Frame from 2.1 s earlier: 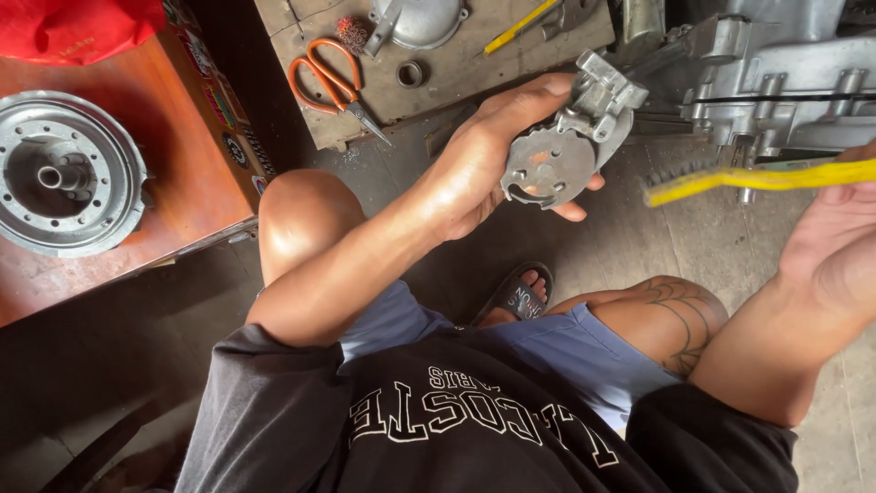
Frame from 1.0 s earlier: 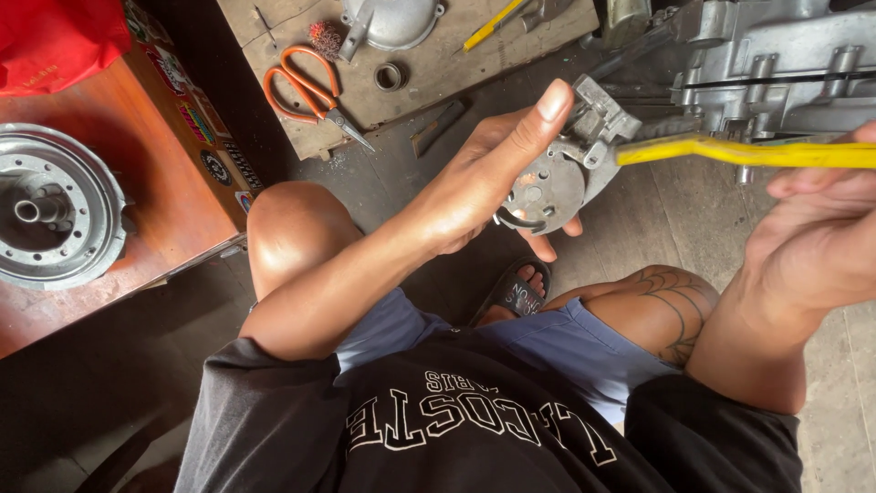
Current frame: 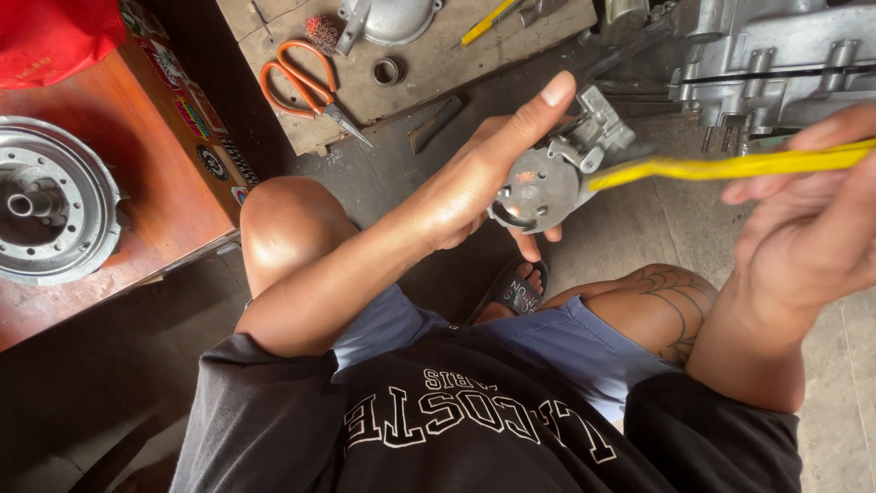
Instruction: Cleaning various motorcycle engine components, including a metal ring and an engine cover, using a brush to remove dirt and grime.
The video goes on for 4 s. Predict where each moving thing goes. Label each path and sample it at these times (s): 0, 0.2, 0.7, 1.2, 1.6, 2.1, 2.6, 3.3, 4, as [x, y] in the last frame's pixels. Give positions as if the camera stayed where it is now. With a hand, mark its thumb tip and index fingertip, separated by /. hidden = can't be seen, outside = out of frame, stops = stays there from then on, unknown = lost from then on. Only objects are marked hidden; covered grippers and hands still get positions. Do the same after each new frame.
silver metal gear selector housing: [558, 167] [556, 172] [556, 187] [563, 168] [567, 148] [584, 140] [592, 124] [597, 134] [590, 136]
yellow wire brush: [760, 164] [732, 169] [729, 175] [733, 152] [722, 130] [733, 114] [751, 113] [732, 132] [715, 146]
left hand: [563, 81]/[592, 190] [565, 79]/[598, 169] [571, 79]/[604, 186] [560, 71]/[598, 150] [551, 57]/[602, 130] [606, 131]/[611, 111] [601, 133]/[610, 89] [594, 107]/[607, 100] [582, 102]/[591, 104]
right hand: outside/[829, 133] [867, 137]/[840, 114] [813, 150]/[795, 135] [835, 119]/[793, 113] [799, 86]/[777, 74] [825, 61]/[795, 52] [860, 70]/[802, 79] [838, 103]/[795, 98] [797, 117]/[787, 102]

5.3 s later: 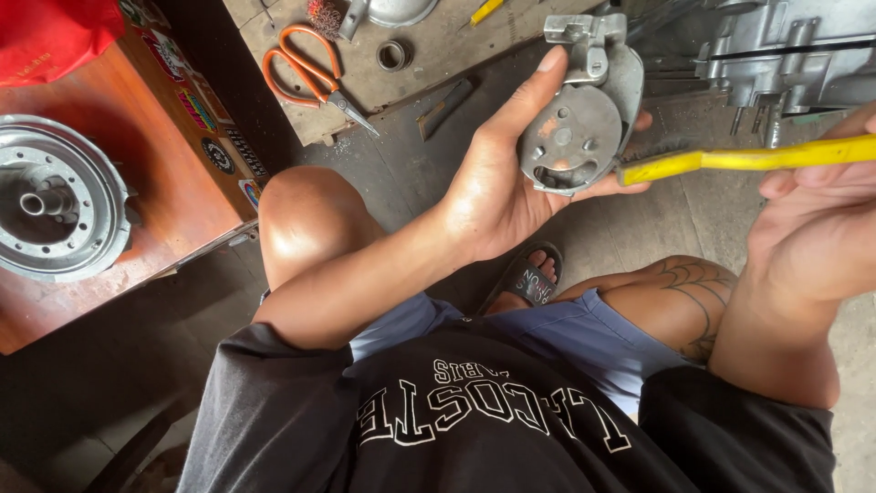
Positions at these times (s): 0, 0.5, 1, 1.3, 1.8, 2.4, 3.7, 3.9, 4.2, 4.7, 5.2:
silver metal gear selector housing: [584, 112] [581, 110] [600, 163] [604, 169] [614, 166] [592, 168] [580, 196] [586, 196] [586, 191] [579, 209] [597, 205]
yellow wire brush: [787, 157] [797, 125] [796, 181] [792, 196] [798, 177] [777, 196] [803, 212] [849, 230] [829, 194] [773, 155] [787, 141]
left hand: [556, 54]/[637, 86] [551, 57]/[632, 138] [614, 112]/[648, 178] [616, 118]/[653, 187] [606, 101]/[637, 193] [596, 84]/[655, 146] [628, 153]/[531, 179] [622, 136]/[535, 181] [623, 133]/[636, 193] [632, 141]/[628, 211] [630, 140]/[636, 217]
right hand: outside/[834, 157] outside/[837, 151] outside/[845, 198] outside/[828, 216] outside/[843, 163] outside/[867, 153] outside/[875, 197] outside outside/[852, 202] outside/[825, 112] outside/[809, 127]

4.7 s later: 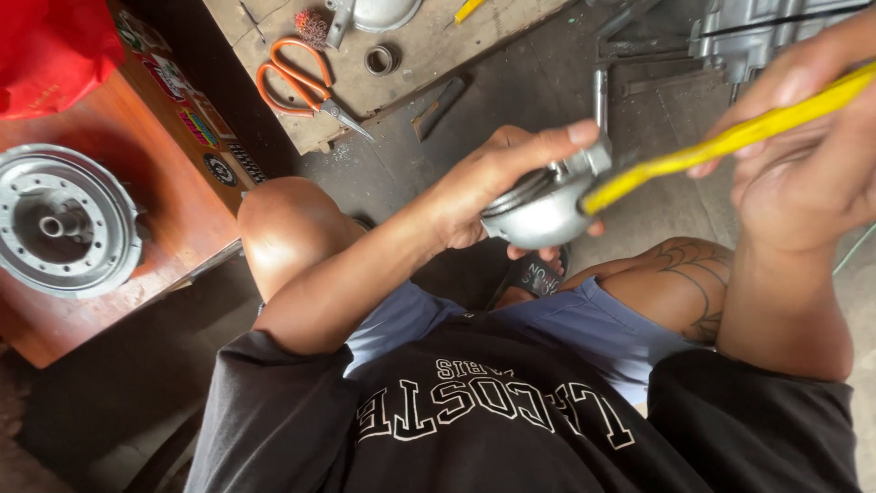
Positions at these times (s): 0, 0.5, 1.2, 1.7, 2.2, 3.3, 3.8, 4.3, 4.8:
silver metal gear selector housing: [547, 201] [561, 197] [579, 211] [585, 213] [599, 232] [606, 229] [594, 216] [584, 200] [576, 186]
yellow wire brush: [746, 134] [754, 120] [709, 116] [718, 139] [731, 132] [720, 140] [727, 132] [722, 98] [776, 164]
left hand: [589, 131]/[600, 201] [584, 131]/[605, 206] [578, 168]/[629, 207] [604, 184]/[629, 215] [625, 208]/[642, 227] [612, 209]/[643, 230] [601, 177]/[647, 211] [563, 146]/[635, 205] [539, 123]/[649, 159]
right hand: [865, 76]/[796, 87] [846, 98]/[777, 104] [836, 36]/[771, 50] [851, 53]/[780, 56] [864, 29]/[774, 62] [835, 28]/[768, 67] [838, 32]/[789, 48] [829, 19]/[783, 41] outside/[827, 71]

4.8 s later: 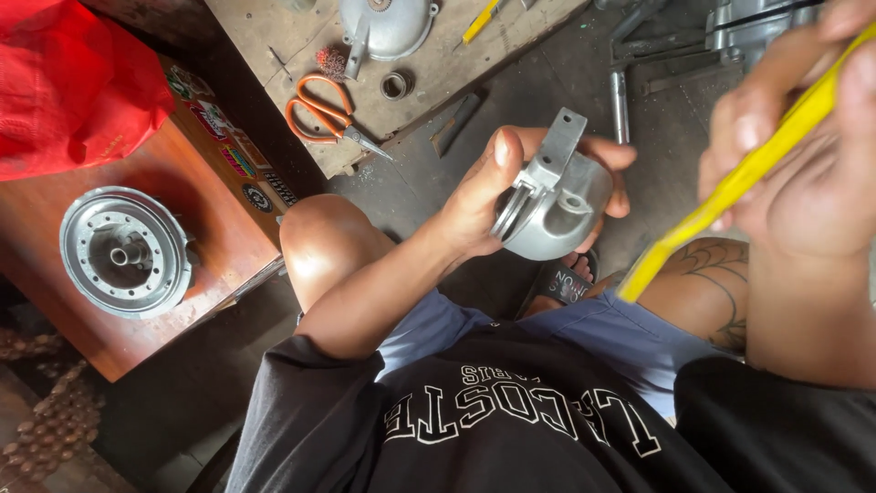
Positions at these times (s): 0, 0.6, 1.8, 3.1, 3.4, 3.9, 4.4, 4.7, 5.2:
silver metal gear selector housing: [553, 194] [551, 146] [556, 167] [545, 156] [530, 152] [485, 126] [482, 134] [495, 147] [522, 154]
yellow wire brush: [760, 159] [716, 127] [738, 116] [717, 160] [700, 158] [671, 166] [663, 188] [744, 208] [738, 186]
left hand: [507, 140]/[627, 163] [497, 88]/[557, 82] [542, 109]/[608, 118] [524, 111]/[595, 113] [480, 77]/[580, 120] [466, 102]/[524, 91] [458, 132]/[551, 89] [455, 142]/[554, 118] [509, 98]/[591, 132]
right hand: [868, 65]/[803, 61] [848, 58]/[806, 29] [848, 63]/[790, 67] [824, 115]/[731, 138] [797, 120]/[768, 98] [789, 115]/[714, 131] [762, 131]/[718, 139] [868, 226]/[792, 200] [851, 158]/[777, 170]

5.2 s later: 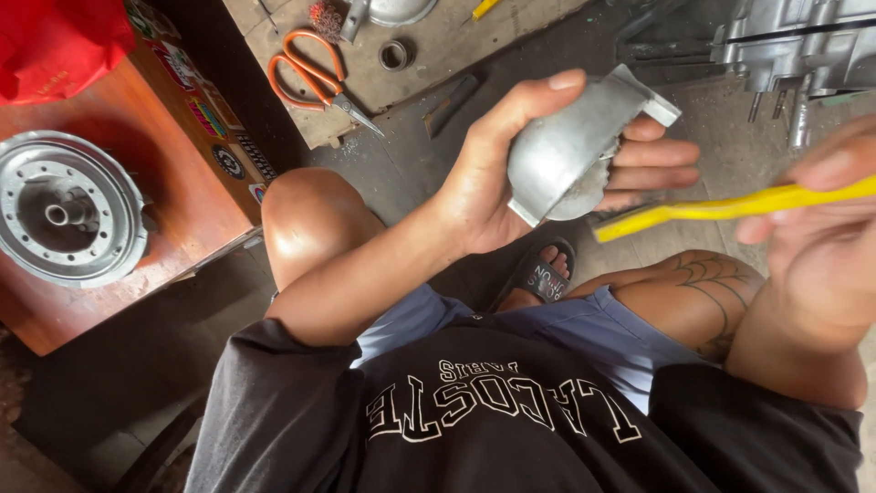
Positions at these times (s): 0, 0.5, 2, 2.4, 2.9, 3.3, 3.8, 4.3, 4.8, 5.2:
silver metal gear selector housing: [579, 148] [594, 166] [534, 116] [534, 118] [542, 124] [544, 119] [545, 123] [547, 127] [547, 130] [577, 149]
yellow wire brush: [766, 203] [749, 185] [615, 293] [597, 305] [626, 272] [673, 276] [639, 250] [648, 242] [691, 234] [767, 186]
left hand: [575, 84]/[661, 133] [608, 120]/[661, 161] [479, 32]/[606, 58] [481, 37]/[616, 64] [496, 41]/[628, 82] [502, 38]/[614, 72] [507, 44]/[615, 83] [513, 45]/[622, 86] [511, 48]/[620, 92] [561, 76]/[642, 128]
right hand: outside/[804, 190] outside/[774, 168] [575, 356]/[605, 318] [554, 356]/[582, 316] [586, 340]/[605, 289] [643, 331]/[680, 264] [639, 331]/[648, 270] [639, 324]/[650, 263] [721, 276]/[709, 246] outside/[840, 191]

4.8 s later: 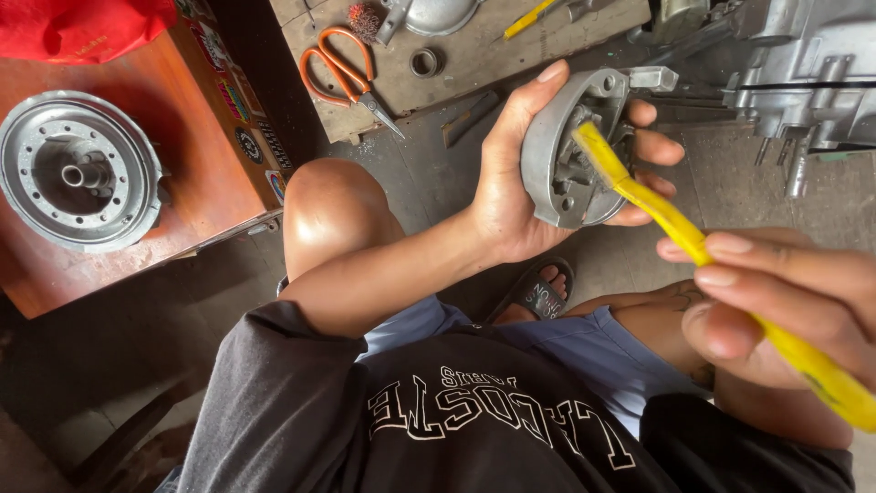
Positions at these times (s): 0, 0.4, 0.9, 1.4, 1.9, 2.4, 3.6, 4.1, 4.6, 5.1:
silver metal gear selector housing: [580, 147] [607, 167] [612, 178] [608, 173] [605, 178] [608, 180] [592, 162] [574, 129] [573, 139] [527, 93]
yellow wire brush: [706, 257] [775, 224] [791, 236] [745, 260] [741, 270] [761, 242] [733, 262] [652, 307] [641, 251] [603, 255]
left hand: [557, 68]/[654, 120] [602, 97]/[669, 155] [622, 112]/[676, 170] [601, 107]/[682, 152] [618, 119]/[684, 165] [621, 124]/[682, 162] [612, 86]/[658, 136] [553, 50]/[647, 83] [552, 81]/[641, 78] [490, 39]/[589, 28]
right hand: [732, 299]/[723, 270] outside/[841, 235] outside/[838, 260] [745, 302]/[742, 246] [780, 327]/[732, 258] [843, 303]/[782, 249] [781, 285]/[753, 278] [639, 349]/[644, 315] [614, 303]/[611, 265] [587, 304]/[587, 267]

